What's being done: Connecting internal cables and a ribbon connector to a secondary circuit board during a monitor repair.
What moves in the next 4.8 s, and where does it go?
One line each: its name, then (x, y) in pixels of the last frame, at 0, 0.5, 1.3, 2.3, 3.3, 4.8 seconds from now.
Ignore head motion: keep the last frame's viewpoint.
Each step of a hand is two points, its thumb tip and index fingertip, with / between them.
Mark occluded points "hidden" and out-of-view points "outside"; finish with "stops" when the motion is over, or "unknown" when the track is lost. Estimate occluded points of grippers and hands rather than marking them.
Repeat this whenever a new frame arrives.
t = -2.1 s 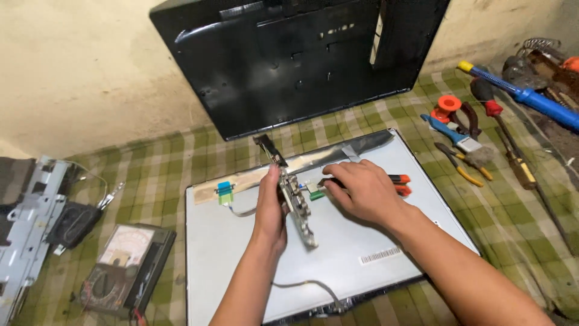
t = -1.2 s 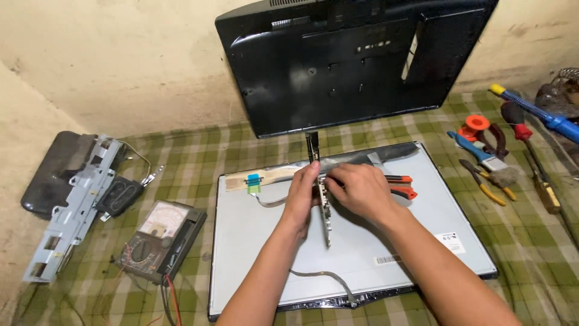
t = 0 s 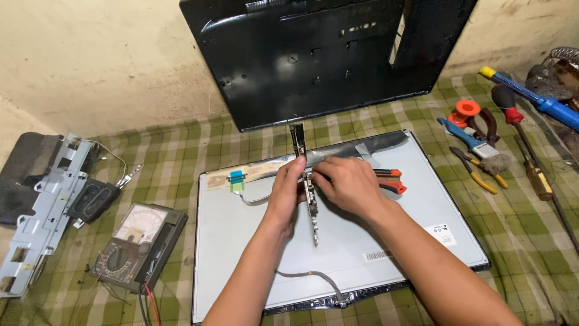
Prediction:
green circuit board with black bracket: (308, 187) (307, 187) (308, 187) (305, 186) (307, 187) (284, 194)
left hand: (304, 155)/(303, 160) (303, 155)/(303, 159) (303, 155)/(305, 161) (301, 154)/(305, 159) (303, 154)/(307, 161) (285, 216)/(276, 160)
right hand: (315, 175)/(325, 179) (317, 176)/(326, 180) (317, 176)/(323, 181) (312, 172)/(322, 179) (316, 173)/(324, 179) (329, 175)/(328, 179)

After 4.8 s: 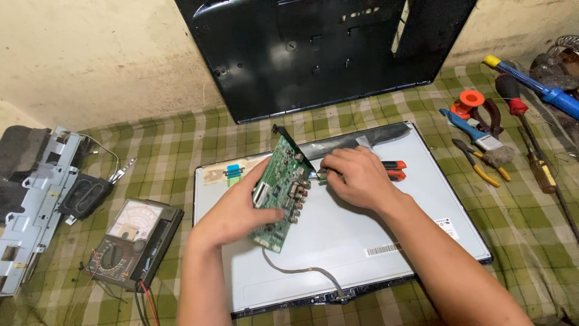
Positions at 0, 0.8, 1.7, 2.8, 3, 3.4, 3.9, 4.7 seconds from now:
green circuit board with black bracket: (283, 190) (283, 178) (279, 165) (282, 169) stops
pliers with black and orange-red handles: (390, 169) (393, 167) (379, 175) (371, 174) (371, 177) (373, 176) (371, 181) (374, 186)
left hand: (285, 213)/(275, 154) (259, 192)/(264, 160) (293, 196)/(262, 139) (295, 198)/(269, 151) stops
right hand: (330, 169)/(329, 174) (328, 163)/(325, 161) (319, 178)/(319, 179) (310, 187)/(314, 188) stops

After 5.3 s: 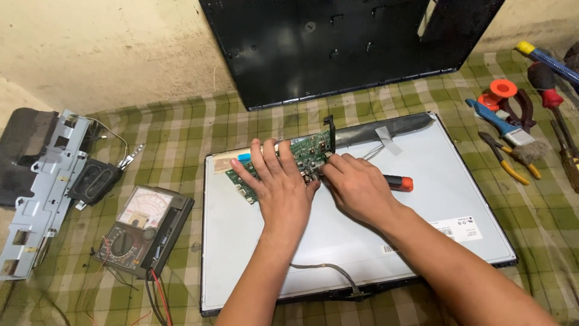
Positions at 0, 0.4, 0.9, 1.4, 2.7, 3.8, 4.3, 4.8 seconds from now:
pliers with black and orange-red handles: (393, 182) (392, 184) (395, 187) (392, 185) (390, 167) (390, 167) (404, 170) (376, 160)
left hand: (310, 189)/(284, 143) (310, 189)/(284, 140) (311, 189)/(283, 139) (311, 187)/(282, 138) (314, 185)/(283, 139) (313, 186)/(284, 140) (312, 186)/(282, 137) (308, 160)/(279, 150)
right hand: (325, 176)/(332, 180) (325, 178)/(332, 180) (328, 179)/(334, 182) (327, 183)/(331, 185) (325, 178)/(328, 180) (324, 178)/(326, 180) (332, 178)/(336, 180) (361, 150)/(357, 151)

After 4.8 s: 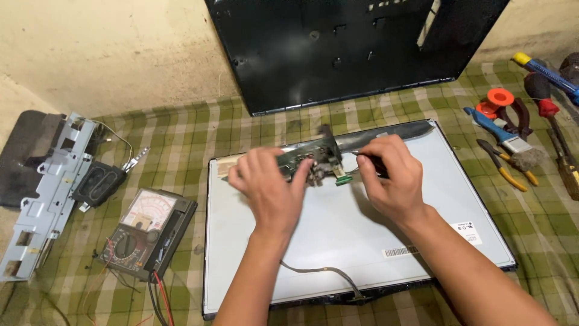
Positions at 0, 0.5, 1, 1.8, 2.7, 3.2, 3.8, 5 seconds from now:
pliers with black and orange-red handles: (377, 164) (370, 171) (365, 176) (363, 175) (369, 178) (367, 181) (418, 184) (417, 185)
left hand: (310, 164)/(283, 154) (303, 158)/(264, 153) (336, 178)/(261, 146) (334, 177)/(265, 147) (331, 178)/(261, 150) (330, 180)/(265, 156) (333, 177)/(267, 153) (331, 177)/(275, 153)
right hand: (362, 154)/(359, 156) (352, 160)/(350, 158) (348, 164)/(346, 162) stops

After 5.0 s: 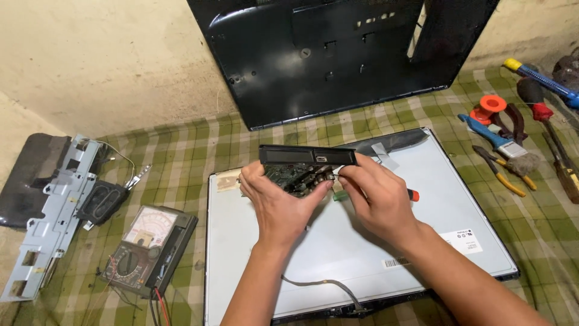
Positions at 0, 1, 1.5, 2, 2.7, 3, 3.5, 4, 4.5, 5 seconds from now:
green circuit board with black bracket: (299, 172) (302, 170) (324, 166) (314, 170) (304, 177) (325, 167) (326, 172) (329, 174) (334, 176) (335, 176)
pliers with black and orange-red handles: (411, 195) (375, 188) (366, 188) (369, 186) (371, 186) (367, 190) (360, 189) (389, 183) (423, 176) (425, 180)
left hand: (327, 188)/(270, 167) (325, 174)/(275, 163) (331, 194)/(325, 150) (349, 196)/(295, 159) (317, 194)/(278, 161) (316, 176)/(279, 165) (335, 185)/(289, 179) (336, 189)/(304, 181) (335, 195)/(306, 186) (336, 198)/(308, 188)
right hand: (341, 179)/(340, 175) (352, 173)/(349, 172) (344, 177)/(342, 175) (350, 175)/(350, 175) (362, 181)/(361, 177) (357, 183)/(353, 179) (351, 180)/(345, 173) (347, 181)/(339, 179) (350, 186)/(342, 192) (351, 183)/(344, 186)

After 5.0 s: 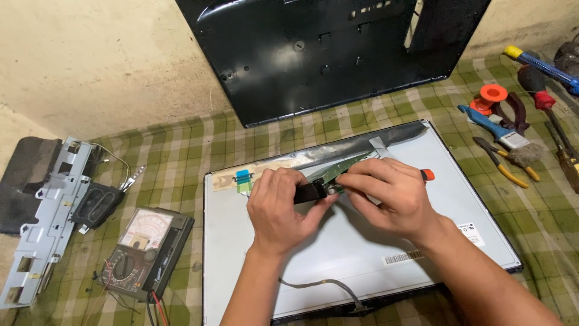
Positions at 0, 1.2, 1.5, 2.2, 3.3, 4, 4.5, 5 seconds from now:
green circuit board with black bracket: (331, 174) (330, 176) (329, 176) (330, 176) (334, 167) (338, 172) (310, 159) (317, 157)
pliers with black and orange-red handles: (424, 176) (437, 177) (437, 178) (434, 177) (415, 200) (368, 184) (344, 176) (335, 180)
left hand: (333, 196)/(304, 186) (338, 202)/(308, 191) (336, 202)/(308, 190) (333, 197)/(305, 189) (331, 187)/(303, 177) (331, 196)/(299, 191) (298, 173)/(270, 145) (300, 178)/(277, 168)
right hand: (348, 181)/(341, 184) (350, 183)/(350, 190) (350, 185)/(351, 191) (347, 188)/(348, 191) (337, 178)/(334, 171) (339, 191)/(334, 196) (332, 180)/(336, 174) (330, 185)/(327, 174)

